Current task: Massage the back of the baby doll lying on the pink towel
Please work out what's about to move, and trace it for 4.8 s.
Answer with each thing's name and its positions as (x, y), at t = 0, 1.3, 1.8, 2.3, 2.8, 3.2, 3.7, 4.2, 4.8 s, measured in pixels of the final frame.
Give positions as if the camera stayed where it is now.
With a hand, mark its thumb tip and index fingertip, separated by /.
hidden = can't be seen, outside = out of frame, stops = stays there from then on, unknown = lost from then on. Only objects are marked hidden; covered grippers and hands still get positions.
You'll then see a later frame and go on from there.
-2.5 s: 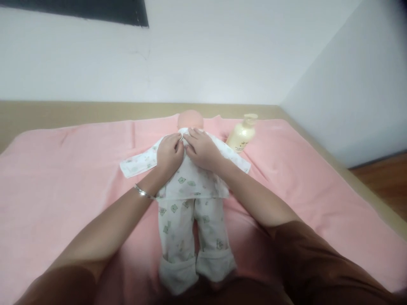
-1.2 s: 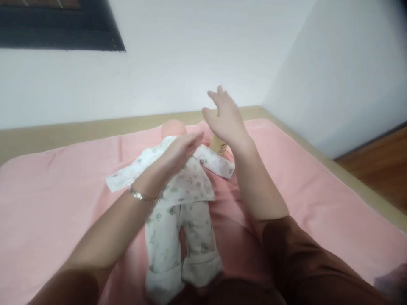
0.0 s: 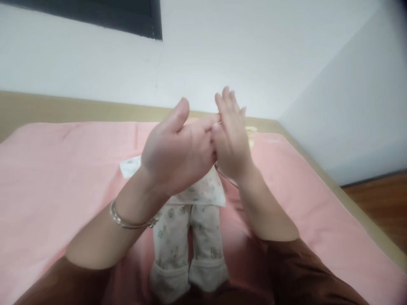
left hand: (182, 103)/(217, 123) (134, 102)/(203, 92) (162, 116)/(232, 119) unknown
right hand: (213, 127)/(210, 99) (167, 189)/(156, 140) (202, 162)/(187, 111) (191, 153)/(173, 131) (187, 147)/(181, 140) (181, 166)/(182, 149) (184, 162)/(182, 146) (192, 149)/(199, 148) (193, 149)/(198, 148)

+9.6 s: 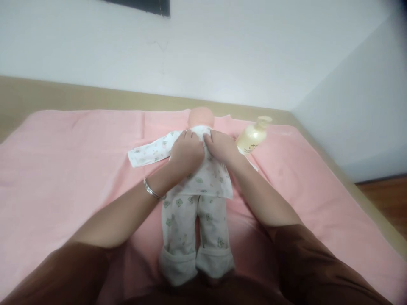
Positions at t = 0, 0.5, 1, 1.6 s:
left hand: (199, 142)/(198, 144) (193, 136)/(193, 131) (185, 127)/(193, 136) (188, 135)/(192, 130)
right hand: (207, 134)/(208, 141) (205, 135)/(206, 137) (198, 139)/(196, 127) (198, 144)/(192, 130)

